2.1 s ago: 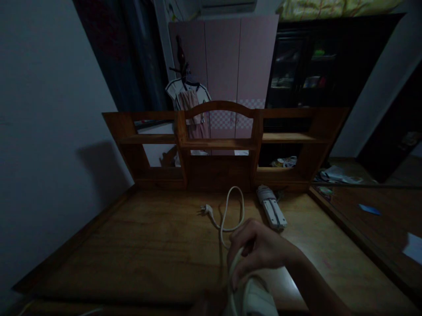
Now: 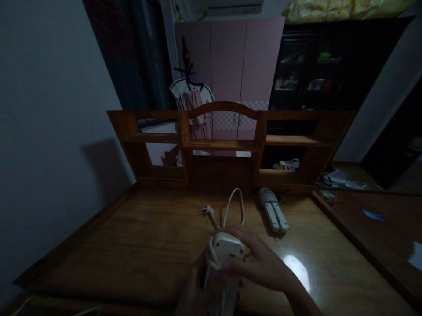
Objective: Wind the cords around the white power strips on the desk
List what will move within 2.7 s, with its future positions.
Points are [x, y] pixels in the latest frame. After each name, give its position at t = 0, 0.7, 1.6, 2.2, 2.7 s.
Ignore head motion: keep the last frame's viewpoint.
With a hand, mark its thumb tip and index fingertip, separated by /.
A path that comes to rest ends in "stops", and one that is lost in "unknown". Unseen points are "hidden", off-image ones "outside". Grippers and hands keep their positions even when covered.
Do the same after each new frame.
white power strip with white cord: [222, 274] [218, 266] [220, 269] [216, 278] [204, 272]
left hand: [222, 263]/[220, 250] [206, 253]/[218, 247] [224, 280]/[224, 254] [209, 255]/[211, 252] [194, 252]/[213, 267]
right hand: [223, 271]/[219, 241] [223, 261]/[221, 228] [225, 263]/[223, 228] [218, 281]/[218, 236] [230, 236]/[229, 252]

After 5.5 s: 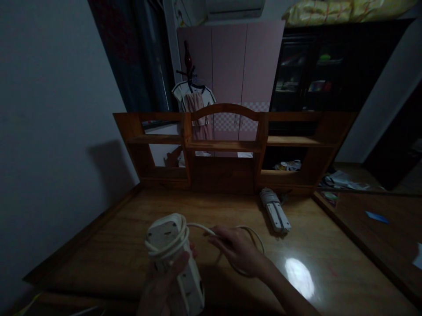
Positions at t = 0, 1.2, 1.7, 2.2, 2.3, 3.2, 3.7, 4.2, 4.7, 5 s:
white power strip with white cord: [177, 263] [85, 266] [161, 257] [215, 262] [213, 262] [233, 257] [232, 258] [222, 256] [209, 251] [224, 243]
right hand: [213, 240]/[210, 245] [272, 209]/[272, 214] unknown

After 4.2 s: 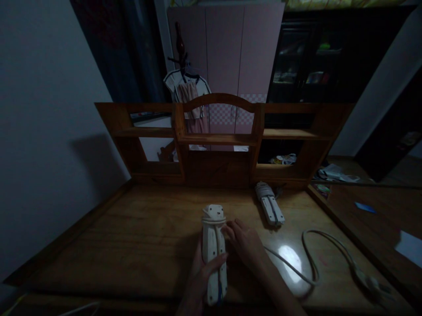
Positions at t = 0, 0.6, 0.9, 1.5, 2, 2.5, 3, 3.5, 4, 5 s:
white power strip with white cord: [214, 252] [201, 248] [217, 239] [269, 302] [233, 261] [213, 256] [208, 251] [235, 278] outside [201, 258]
left hand: [226, 251]/[212, 234] [212, 247]/[197, 223] [215, 252]/[211, 217] [252, 307]/[265, 280] [235, 282]/[221, 239] [225, 264]/[217, 240] [219, 251]/[211, 235] unknown
right hand: [227, 229]/[225, 226] [249, 236]/[250, 237] [262, 247]/[257, 251] [262, 259]/[256, 250] [249, 243]/[250, 254] [263, 249]/[257, 242] [296, 262]/[274, 241] unknown

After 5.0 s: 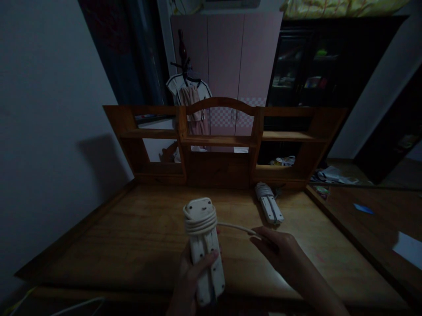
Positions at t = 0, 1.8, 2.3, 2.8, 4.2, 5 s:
white power strip with white cord: [205, 250] [266, 294] [261, 292] [253, 297] [255, 294] [247, 288]
right hand: [255, 239]/[249, 233] [247, 277]/[254, 274] [240, 269]/[248, 263] [244, 272]/[250, 268] [245, 262]/[247, 261] [243, 261]/[245, 256]

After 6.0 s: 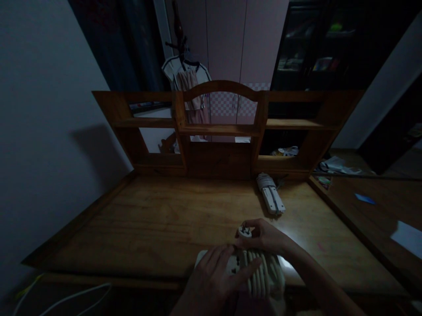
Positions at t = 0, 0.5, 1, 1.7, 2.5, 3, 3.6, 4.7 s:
white power strip with white cord: [243, 274] [229, 245] [232, 247] [223, 247] [240, 257] [239, 254] [231, 250] [234, 250]
left hand: [234, 276]/[256, 263] [206, 262]/[232, 233] [210, 263]/[237, 235] [232, 245]/[232, 234] [247, 270]/[245, 240] [244, 258]/[245, 248] [238, 253]/[242, 252] [239, 254]/[248, 250]
right hand: [239, 246]/[239, 240] [256, 243]/[245, 224] [254, 257]/[246, 225] [265, 224]/[261, 207] [248, 245]/[246, 218] [244, 238]/[241, 218] [245, 240]/[239, 228] [255, 230]/[249, 231]

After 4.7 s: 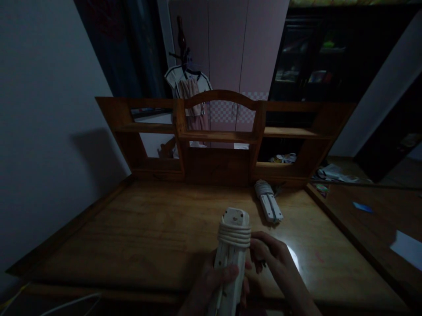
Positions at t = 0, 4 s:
white power strip with white cord: [231, 260] [306, 200]
right hand: [252, 239]/[246, 240] [340, 175]/[334, 169]

